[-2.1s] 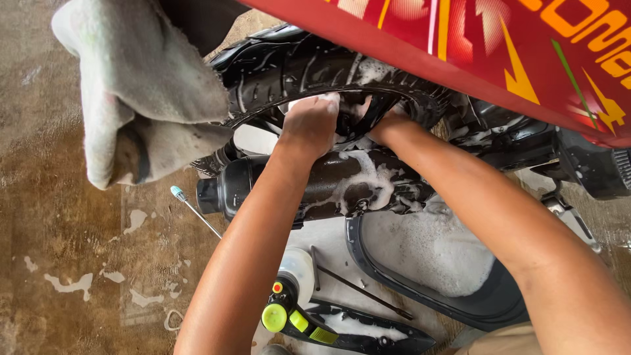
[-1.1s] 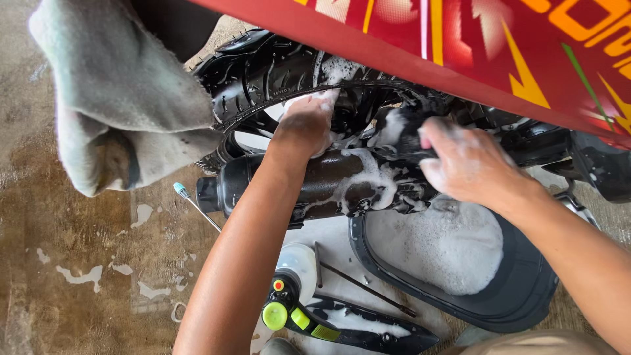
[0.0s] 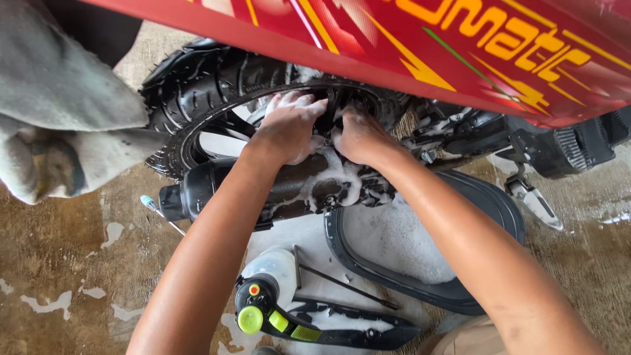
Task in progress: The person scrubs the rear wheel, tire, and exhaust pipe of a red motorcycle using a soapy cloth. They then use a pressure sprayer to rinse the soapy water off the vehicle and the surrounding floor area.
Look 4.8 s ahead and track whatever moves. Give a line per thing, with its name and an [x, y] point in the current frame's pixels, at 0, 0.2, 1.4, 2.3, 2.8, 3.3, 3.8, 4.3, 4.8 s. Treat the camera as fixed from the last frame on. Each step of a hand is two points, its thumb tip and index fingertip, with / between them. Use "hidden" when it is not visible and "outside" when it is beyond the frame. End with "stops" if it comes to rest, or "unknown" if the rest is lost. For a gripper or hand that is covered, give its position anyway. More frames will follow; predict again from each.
black washing cloth: [345, 104] [348, 102] hidden hidden hidden [344, 119] [349, 118] [342, 93] [340, 120]
black motorcycle rear wheel: [281, 120] [279, 114] [284, 121] [278, 119] [281, 117] [282, 118] [267, 117] [282, 114] [286, 131]
left hand: [320, 145]/[325, 102] [317, 144]/[323, 104] [315, 127]/[313, 97] [316, 132]/[320, 101] [316, 129]/[321, 101] [314, 128]/[317, 98] [319, 136]/[313, 100] [326, 131]/[316, 109] [335, 140]/[327, 103]
right hand: [339, 129]/[341, 109] [342, 134]/[342, 116] [339, 129]/[340, 111] [348, 131]/[347, 128] [356, 136]/[354, 129] [358, 127]/[339, 112] [365, 126]/[356, 119] [343, 123]/[342, 111] [352, 116]/[347, 96]

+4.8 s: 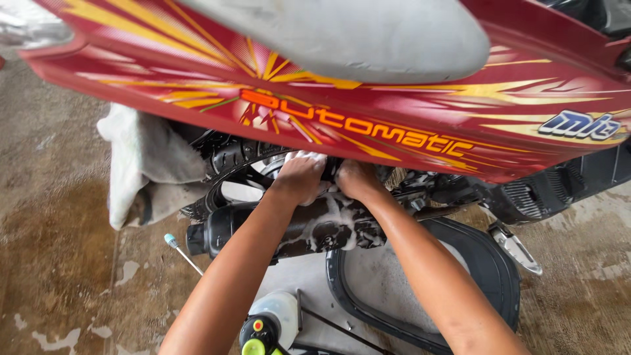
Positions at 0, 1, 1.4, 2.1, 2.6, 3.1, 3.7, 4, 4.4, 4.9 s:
black washing cloth: [335, 170] hidden hidden [333, 174] hidden hidden [328, 171] [322, 181] [317, 161] [314, 155]
black motorcycle rear wheel: [286, 176] [282, 187] [269, 189] [264, 180] [269, 168] [270, 165] [268, 174] [263, 186] [268, 170] [261, 165]
left hand: [327, 187]/[323, 155] [319, 191]/[320, 165] [321, 182]/[315, 166] [330, 160]/[323, 144] [319, 174]/[317, 141] [313, 166]/[322, 144] [316, 138]/[318, 121] [314, 140]/[313, 121] [301, 160]/[300, 141] [281, 159]/[278, 155]
right hand: [346, 167]/[343, 150] [329, 178]/[326, 158] [326, 159]/[328, 149] [347, 185]/[342, 180] [340, 174]/[340, 169] [338, 178]/[341, 176] [340, 170]/[331, 143] [337, 178]/[326, 154] [337, 164]/[326, 159] [316, 166]/[314, 141]

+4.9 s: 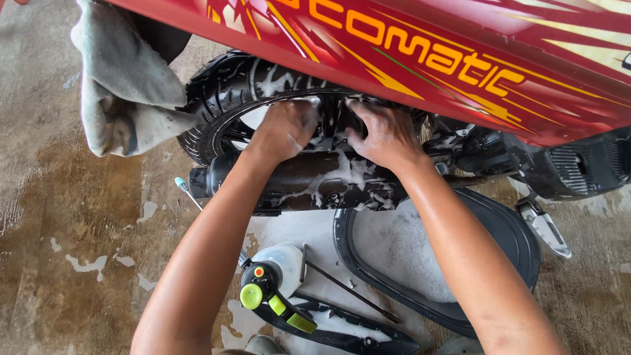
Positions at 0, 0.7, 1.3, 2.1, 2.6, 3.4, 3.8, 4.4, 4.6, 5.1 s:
black washing cloth: [351, 118] [325, 122] [353, 136] [432, 204] [437, 219] [372, 283] hidden hidden hidden hidden
white pressure sprayer with black and green pump: [272, 276] [272, 276] [272, 276] [272, 276] [272, 276] [272, 276] [263, 230] [170, 308] hidden hidden
black motorcycle rear wheel: [299, 123] [285, 124] hidden hidden hidden hidden hidden hidden hidden hidden
left hand: [312, 122]/[309, 118] [280, 130]/[265, 124] [330, 155]/[317, 142] [426, 231]/[422, 213] [412, 248]/[413, 219] [355, 235]/[348, 224] [272, 209]/[273, 199] [261, 198]/[237, 176] unknown
right hand: [349, 132]/[349, 104] [329, 130]/[335, 111] [363, 154]/[379, 151] [415, 207]/[421, 185] [419, 198]/[419, 191] [361, 249]/[369, 243] [275, 265]/[286, 275] [274, 259]/[280, 305] [282, 306]/outside outside

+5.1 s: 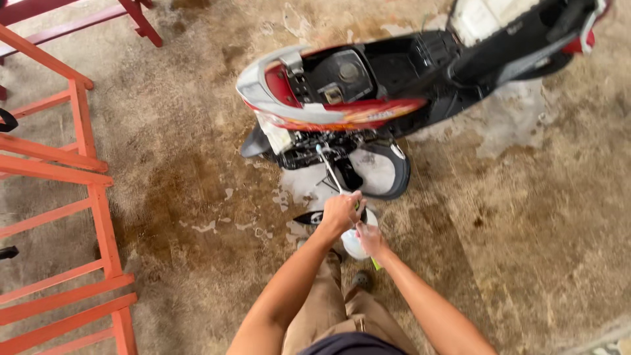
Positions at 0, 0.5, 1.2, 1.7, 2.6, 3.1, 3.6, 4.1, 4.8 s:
white pressure sprayer with black and green pump: [359, 235] [366, 259] [357, 240] [360, 255] [356, 259] [354, 253] [356, 263] [357, 260] [361, 263]
left hand: [366, 202]/[358, 202] [371, 222]/[367, 220] [372, 209]/[365, 207] [360, 226]/[350, 228] [374, 184]/[364, 191] [368, 203]/[361, 209] [368, 219]/[359, 223] [362, 224]/[352, 225] [361, 227]/[356, 222]
right hand: [358, 221]/[358, 238] [362, 226]/[359, 239] [356, 236]/[352, 250] [351, 245]/[346, 249] [349, 257]/[349, 255] [345, 247]/[348, 250] [346, 251]/[348, 253] [347, 255]/[351, 254] [350, 252]/[355, 255]

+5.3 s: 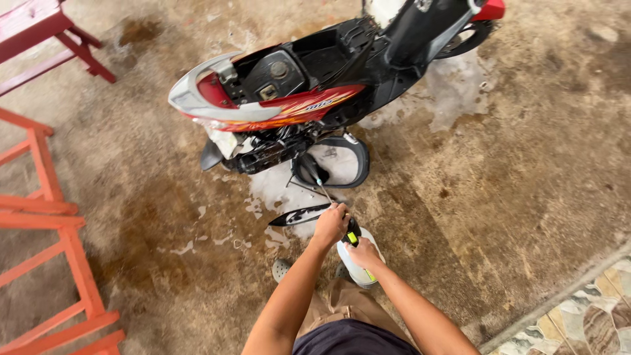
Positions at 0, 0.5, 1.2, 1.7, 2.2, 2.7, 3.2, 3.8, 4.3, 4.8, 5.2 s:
white pressure sprayer with black and green pump: [358, 252] [353, 240] [355, 226] [357, 217] [356, 224] [359, 232] [360, 228] [360, 224] [357, 225] [365, 214] [356, 211]
left hand: [349, 217]/[346, 213] [347, 205]/[345, 203] [347, 192]/[341, 194] [341, 164]/[336, 171] [340, 137]/[334, 148] [354, 189]/[348, 189] [350, 189]/[349, 179] [346, 190]/[343, 180] [340, 191]/[336, 181] [336, 190]/[331, 185] [332, 184]/[327, 180]
right hand: [345, 245]/[352, 248] [340, 234]/[350, 233] [344, 226]/[349, 224] [345, 217]/[349, 217] [349, 221]/[351, 223] [348, 223]/[351, 229] [347, 219]/[351, 224] [348, 220]/[353, 225] [346, 220]/[351, 224] [350, 216]/[357, 215] [345, 211]/[351, 210]

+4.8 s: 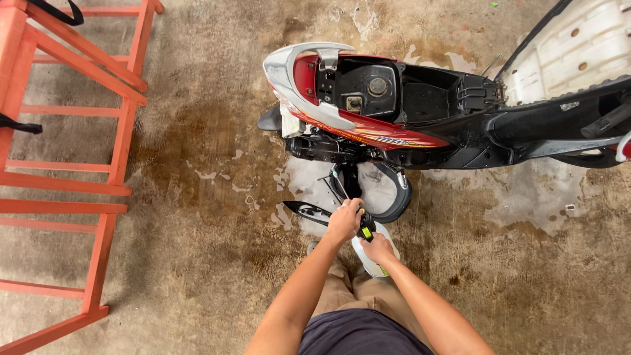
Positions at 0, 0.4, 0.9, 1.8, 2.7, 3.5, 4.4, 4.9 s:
white pressure sprayer with black and green pump: [374, 246] [367, 237] [369, 226] [374, 242] [374, 242] [371, 244] [361, 246] [363, 245]
left hand: [362, 209]/[360, 202] [362, 202]/[360, 196] [359, 168]/[348, 176] [371, 206]/[359, 204] [367, 205]/[358, 201] [365, 206]/[364, 200] [361, 211]/[359, 192] [358, 205]/[352, 199]

